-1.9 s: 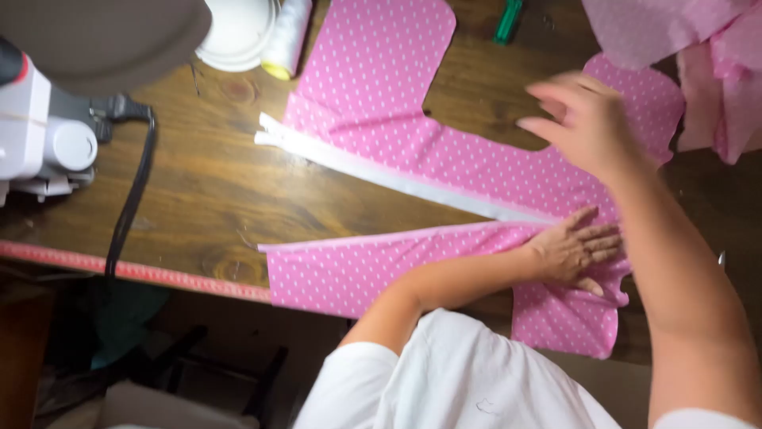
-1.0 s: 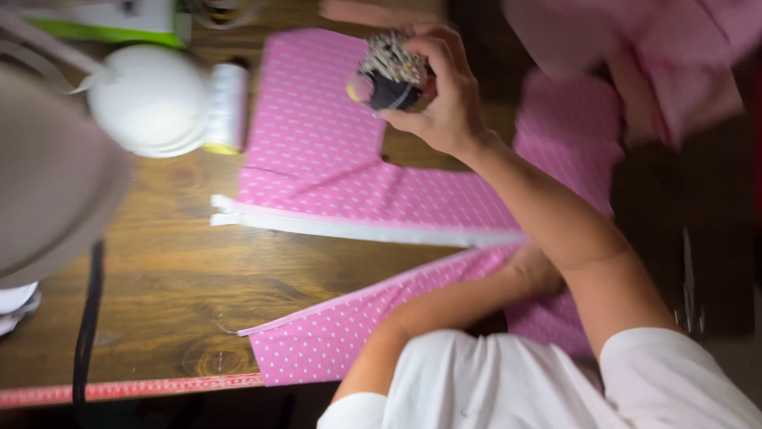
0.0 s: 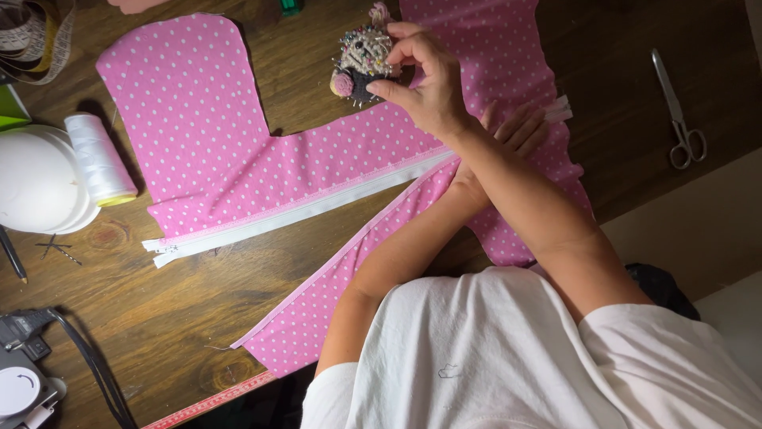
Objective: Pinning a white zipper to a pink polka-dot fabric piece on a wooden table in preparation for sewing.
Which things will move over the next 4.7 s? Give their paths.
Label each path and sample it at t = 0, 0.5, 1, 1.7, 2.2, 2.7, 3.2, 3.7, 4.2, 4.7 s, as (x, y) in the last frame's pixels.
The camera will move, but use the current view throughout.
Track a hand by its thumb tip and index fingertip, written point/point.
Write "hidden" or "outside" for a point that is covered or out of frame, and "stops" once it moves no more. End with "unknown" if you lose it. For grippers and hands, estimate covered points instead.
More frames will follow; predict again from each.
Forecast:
sewing pin: hidden (416, 72) (580, 123) (568, 116) (567, 115) (566, 116) (574, 109) stops
left hand: (557, 217)/(555, 156) (546, 192)/(549, 135) (563, 181)/(562, 123) (566, 183)/(560, 123) (569, 182)/(556, 122) (560, 183)/(556, 123) (569, 189)/(554, 124) stops
right hand: (371, 84)/(393, 63) (417, 74)/(425, 76) (583, 129)/(584, 123) (567, 119)/(570, 123) (569, 117)/(572, 121) (567, 119)/(569, 122) (581, 109)/(592, 116) stops

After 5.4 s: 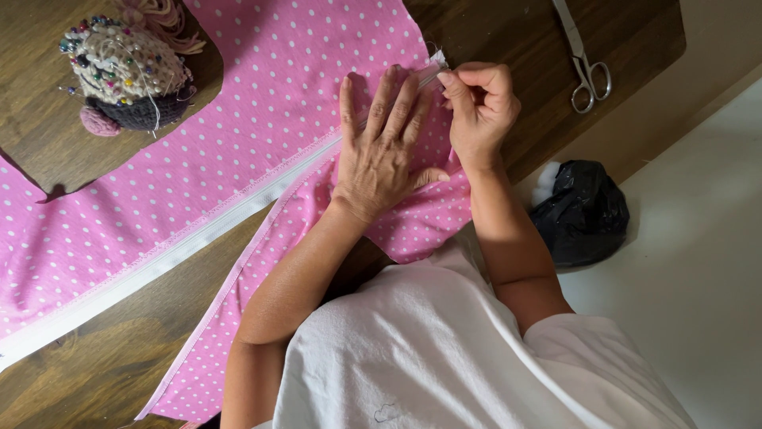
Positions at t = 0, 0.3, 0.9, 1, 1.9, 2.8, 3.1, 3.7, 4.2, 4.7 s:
sewing pin: (438, 75) (431, 91) (448, 88) (451, 86) (456, 89) (452, 83) (449, 83) (444, 88) (438, 85) (432, 85)
right hand: (446, 73)/(462, 82) (435, 92)/(454, 96) (444, 93)/(452, 88) (447, 82)/(455, 82) (454, 102)/(460, 85) (449, 89)/(460, 73) (445, 87)/(461, 76) (439, 92)/(454, 79) (435, 90)/(449, 78) (428, 91)/(442, 78)

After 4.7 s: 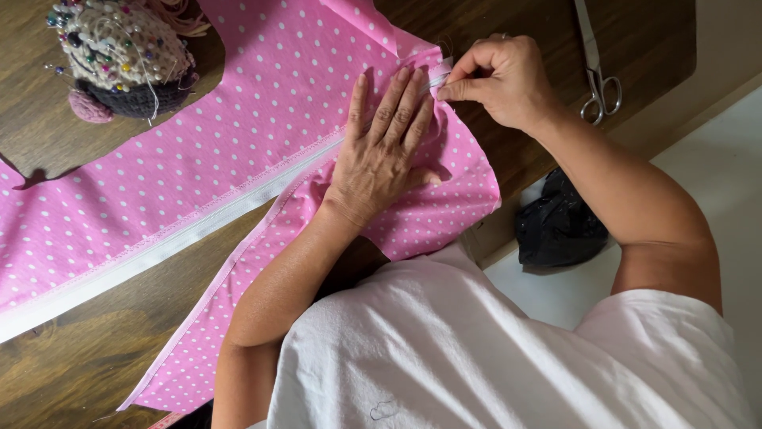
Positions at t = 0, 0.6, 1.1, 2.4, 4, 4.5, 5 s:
pink polka-dot fabric piece: (295, 214) (295, 214) (295, 214) (289, 235) (271, 239) stops
left hand: (452, 177)/(434, 91) (451, 180)/(438, 93) (442, 185)/(437, 96) (264, 215)/(243, 232) (242, 200)/(239, 203) (249, 200)/(241, 198) (247, 202)/(246, 198)
right hand: (433, 96)/(450, 84) (438, 119)/(455, 91) (445, 110)/(450, 93) (425, 143)/(396, 127) unknown

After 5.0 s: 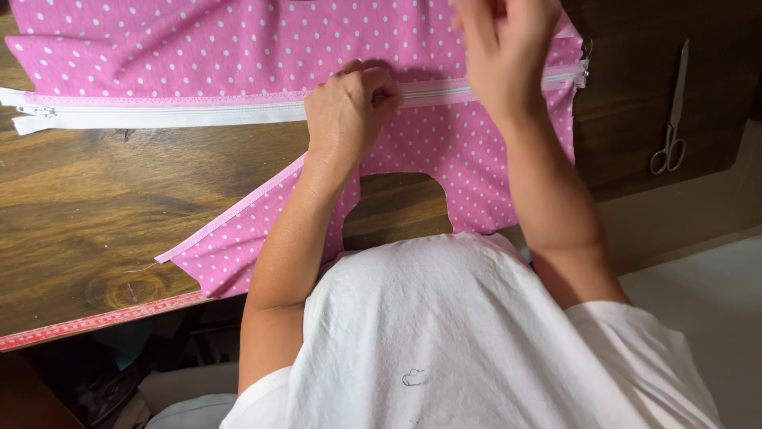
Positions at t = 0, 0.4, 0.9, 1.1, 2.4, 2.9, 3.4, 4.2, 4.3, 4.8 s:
pink polka-dot panel with white zipper: (345, 42) (345, 42) (345, 42) (345, 42) (359, 40) (363, 42) (356, 43) (354, 48) stops
sewing pin with orange head: hidden (432, 98) (430, 102) (433, 103) (416, 105) (416, 108) (412, 97) (404, 94) (405, 94) (420, 100)
left hand: (393, 97)/(395, 94) (400, 97)/(393, 95) (398, 94)/(397, 92) (399, 94)/(396, 91) (395, 89)/(395, 94) (392, 92)/(390, 99) (393, 96)/(386, 84) (389, 98)/(380, 88) (390, 98)/(378, 88) (386, 113)/(357, 88)

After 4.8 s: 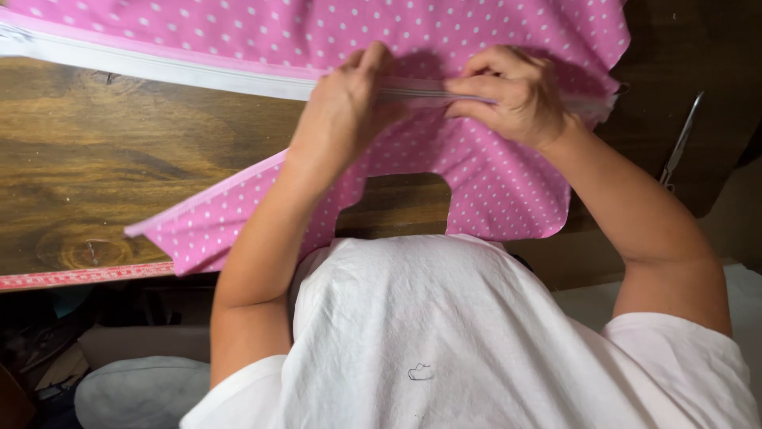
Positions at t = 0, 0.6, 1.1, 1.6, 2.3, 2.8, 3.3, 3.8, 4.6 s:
pink polka-dot fabric piece: (402, 141) (384, 159) (386, 142) (330, 159) (325, 149) (318, 143) (336, 156) (331, 154) (396, 143)
pink polka-dot panel with white zipper: (375, 29) (353, 46) stops
sewing pin with orange head: (450, 104) (470, 114) stops
left hand: (409, 110)/(384, 78) (190, 177)/(163, 156) (122, 82)/(97, 83) (116, 112)/(44, 102) (116, 88)/(43, 52) (116, 102)/(72, 73) (289, 114)/(281, 103) (286, 108)/(274, 98) (332, 148)/(310, 101)
right hand: (444, 106)/(452, 82) (472, 174)/(512, 94) (471, 150)/(526, 74) (409, 173)/(421, 99) (381, 180)/(403, 105) (315, 174)/(328, 107) (331, 108)/(328, 108) (330, 111)/(331, 108) (365, 115)/(372, 103)

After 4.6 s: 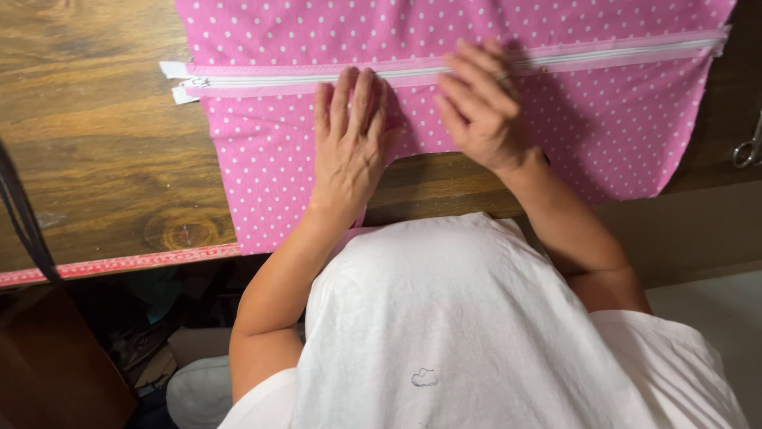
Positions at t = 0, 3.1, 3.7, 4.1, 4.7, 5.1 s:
left hand: (402, 127)/(384, 80) (442, 139)/(414, 73) (431, 126)/(414, 71) (419, 113)/(412, 72) (430, 123)/(408, 89) (431, 128)/(411, 76)

